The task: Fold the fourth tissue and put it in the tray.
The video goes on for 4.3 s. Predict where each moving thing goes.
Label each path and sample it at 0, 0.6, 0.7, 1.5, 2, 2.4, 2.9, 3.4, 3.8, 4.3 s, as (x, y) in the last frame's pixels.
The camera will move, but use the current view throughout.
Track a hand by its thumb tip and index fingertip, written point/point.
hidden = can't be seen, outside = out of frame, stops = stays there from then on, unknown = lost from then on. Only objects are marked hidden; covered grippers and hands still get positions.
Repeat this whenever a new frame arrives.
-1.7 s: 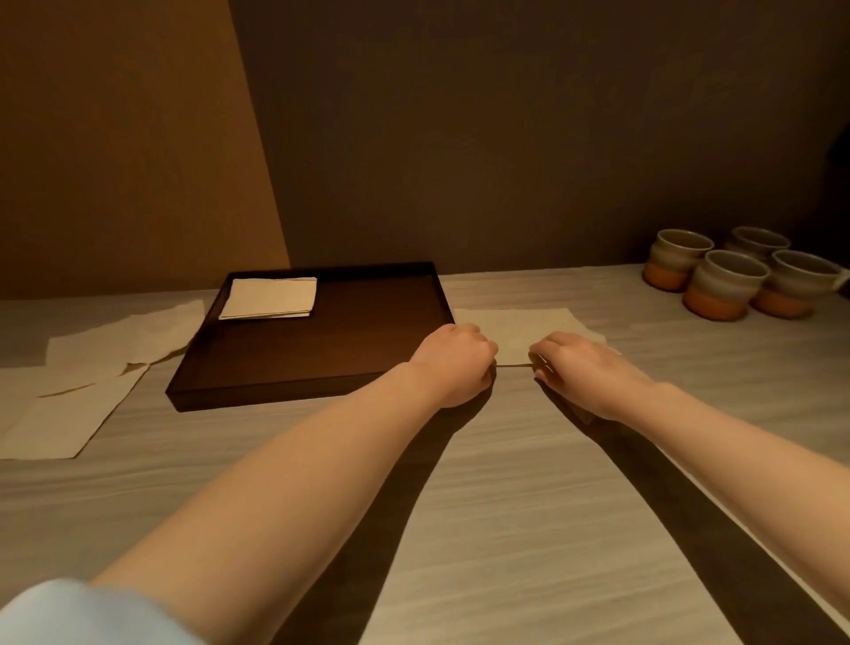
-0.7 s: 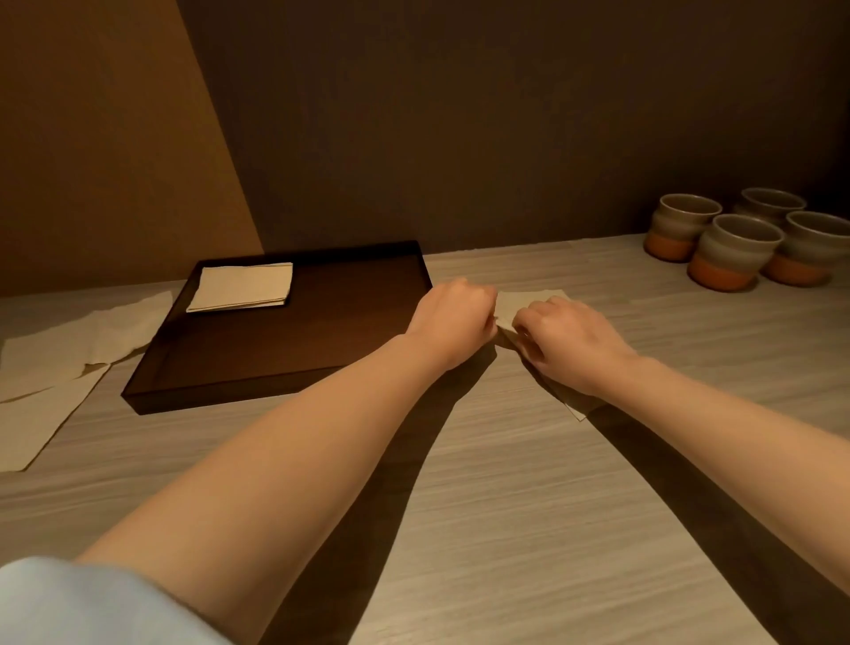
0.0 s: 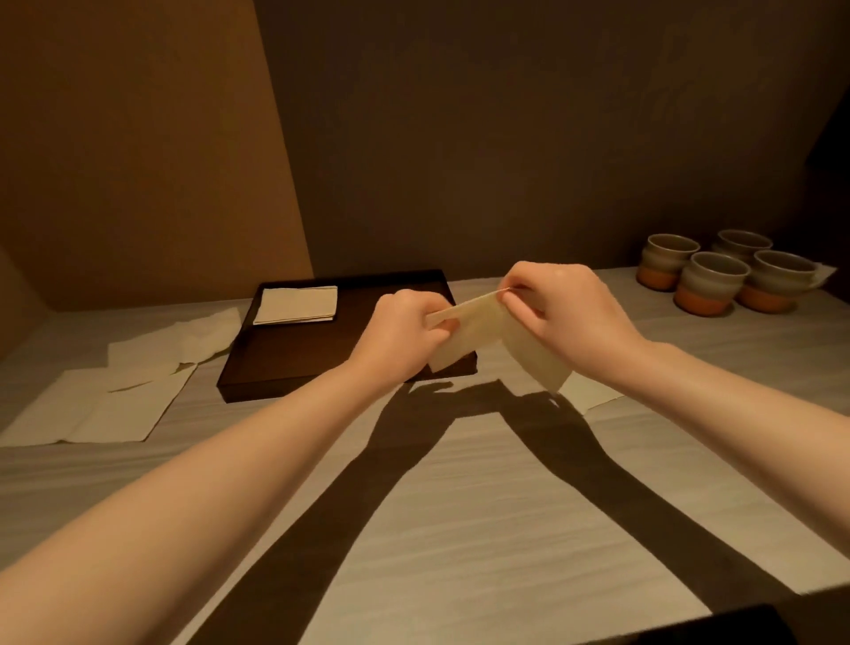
beige paper tissue: (497, 327) (342, 540) (340, 574) (337, 640) (333, 638) (339, 568) (328, 572) (324, 576) (332, 572) (335, 579)
left hand: (455, 321)/(460, 313) (228, 443)/(238, 403) (255, 530)/(271, 477) outside/(305, 644) outside/(290, 639) (270, 601)/(270, 580) (274, 598)/(261, 540) outside/(342, 593) outside/(342, 609) outside/(330, 625)
right hand: (501, 295)/(497, 289) (385, 501)/(394, 520) (394, 527)/(394, 543) outside/(378, 623) outside/(382, 596) (395, 558)/(402, 526) (390, 535)/(402, 560) (398, 542)/(406, 567) (399, 541)/(408, 550) outside/(367, 591)

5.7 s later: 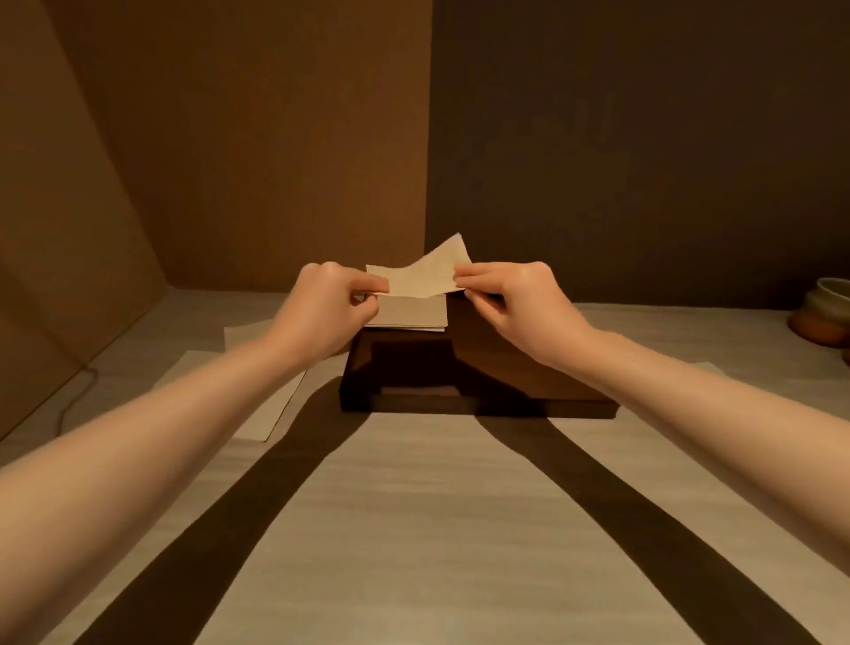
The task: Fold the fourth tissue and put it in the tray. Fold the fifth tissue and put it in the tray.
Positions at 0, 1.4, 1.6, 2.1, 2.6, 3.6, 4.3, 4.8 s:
beige paper tissue: (421, 275) (408, 306) stops
beige paper tissue: (707, 368) (707, 368) (707, 368) (707, 368) (707, 368) (719, 407) (675, 368) (490, 551)
left hand: (375, 292)/(388, 276) (376, 318)/(381, 317) (374, 322)/(379, 318) (463, 338)/(478, 318) (641, 398)/(656, 387) (719, 433)/(719, 412) (636, 346)/(645, 328) (409, 603)/(427, 586)
right hand: (473, 297)/(455, 276) (439, 329)/(440, 335) (443, 329)/(444, 322) (521, 336)/(515, 311) (712, 407)/(696, 385) (782, 437)/(756, 412) (815, 416)/(803, 358) (609, 644)/(578, 612)

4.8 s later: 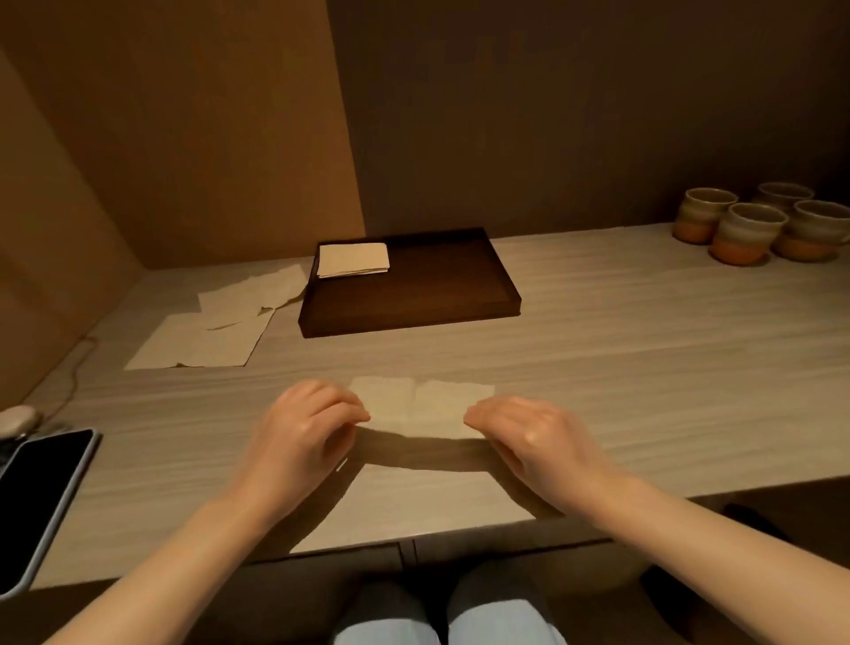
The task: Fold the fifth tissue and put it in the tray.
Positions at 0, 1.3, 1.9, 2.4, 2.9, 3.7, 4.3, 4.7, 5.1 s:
beige paper tissue: (417, 407) (419, 494) (404, 496) (405, 468) (404, 449) (402, 447) (396, 456) (395, 497) (365, 392)
left hand: (353, 432)/(365, 421) (378, 550)/(395, 488) (358, 508)/(368, 477) (331, 460)/(343, 433) (355, 447)/(350, 453) (424, 542)/(419, 453) (392, 572)/(401, 485) (369, 566)/(391, 536) (323, 403)/(339, 386)
right hand: (489, 436)/(468, 421) (474, 509)/(452, 476) (461, 528)/(441, 483) (467, 464)/(443, 458) (451, 447)/(469, 467) (454, 442)/(455, 455) (432, 537)/(421, 470) (435, 534)/(412, 510) (408, 389)/(394, 389)

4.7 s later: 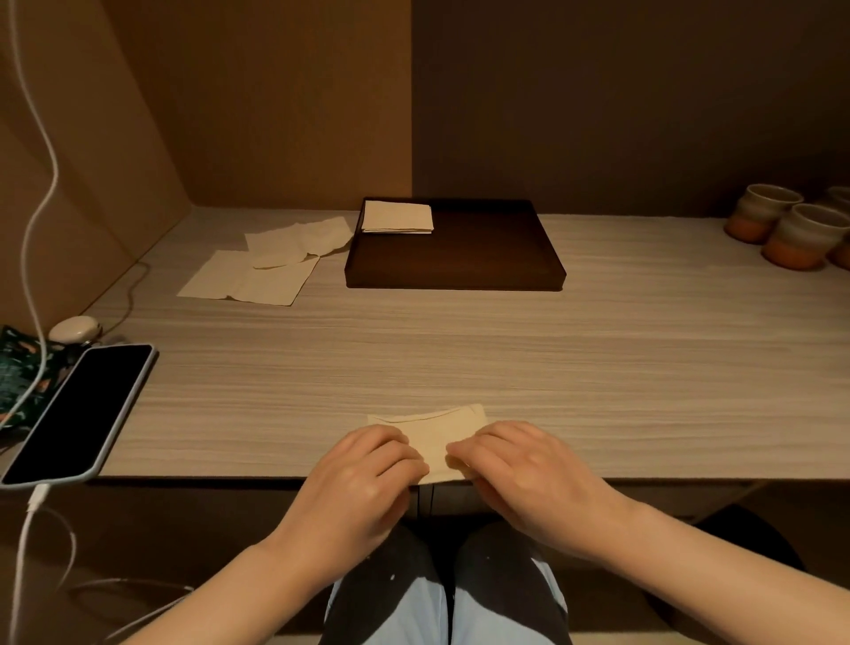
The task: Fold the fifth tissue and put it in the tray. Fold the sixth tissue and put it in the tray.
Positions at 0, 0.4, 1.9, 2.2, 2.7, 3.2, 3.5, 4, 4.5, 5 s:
beige paper tissue: (434, 440) (416, 338) (400, 213) stops
beige paper tissue: (299, 241) (299, 241) (299, 241) (299, 241) (299, 241) (299, 229) (309, 229) (329, 202) (395, 334) (437, 417)
left hand: (408, 497)/(429, 474) (376, 344)/(393, 330) (378, 231)/(380, 233) (377, 227)/(374, 229) (323, 242)/(317, 235) (310, 247)/(311, 251) (296, 240)/(302, 243) (284, 192)/(293, 185) (363, 273)/(360, 275) (424, 378)/(430, 323)
right hand: (470, 478)/(450, 454) (459, 341)/(445, 339) (425, 232)/(423, 238) (427, 229)/(429, 232) (343, 221)/(346, 211) (334, 242)/(333, 239) (341, 216)/(334, 222) (381, 168)/(371, 168) (473, 348)/(478, 367) (496, 395)/(502, 367)

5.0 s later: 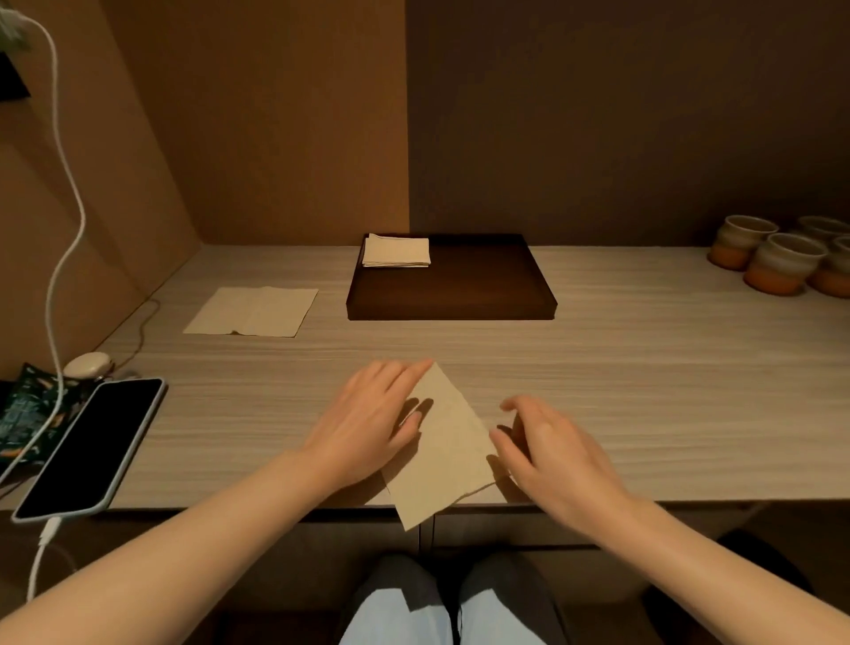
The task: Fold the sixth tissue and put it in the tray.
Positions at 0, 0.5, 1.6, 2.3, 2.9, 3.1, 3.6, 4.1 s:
beige paper tissue: (436, 446) (426, 444) (435, 438) (434, 434) (429, 439) (428, 439) (435, 453) (418, 399)
left hand: (422, 407)/(427, 354) (387, 509)/(401, 438) (395, 451)/(388, 469) (392, 434)/(387, 432) (443, 526)/(444, 470) (435, 527)/(439, 467) (393, 528)/(409, 482) (387, 408)/(399, 403)
right hand: (492, 423)/(497, 395) (481, 451)/(454, 414) (485, 445)/(504, 478) (483, 431)/(507, 459) (474, 426)/(495, 450) (463, 469)/(463, 441) (478, 505)/(461, 470) (467, 407)/(459, 403)

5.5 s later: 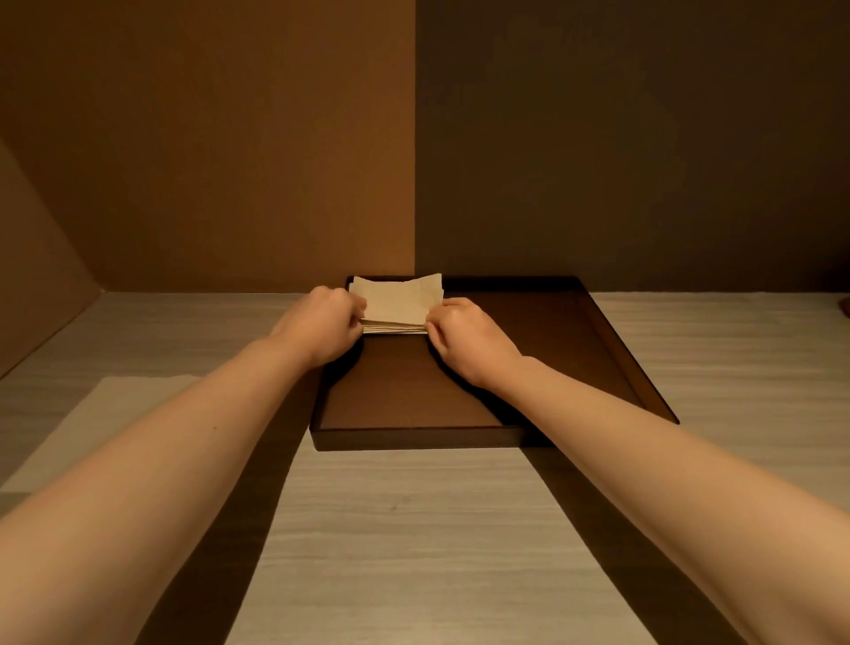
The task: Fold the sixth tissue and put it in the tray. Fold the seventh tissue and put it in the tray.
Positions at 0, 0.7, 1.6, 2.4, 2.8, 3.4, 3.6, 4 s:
beige paper tissue: (106, 420) (106, 420) (125, 452) (407, 586) outside outside outside outside
left hand: (353, 321)/(362, 316) (255, 345)/(260, 329) (153, 504)/(156, 454) (295, 524)/(311, 482) (434, 591)/(426, 532) outside outside outside
right hand: (430, 324)/(437, 344) (331, 342)/(336, 330) (202, 467)/(192, 459) (566, 506)/(555, 509) outside outside outside outside

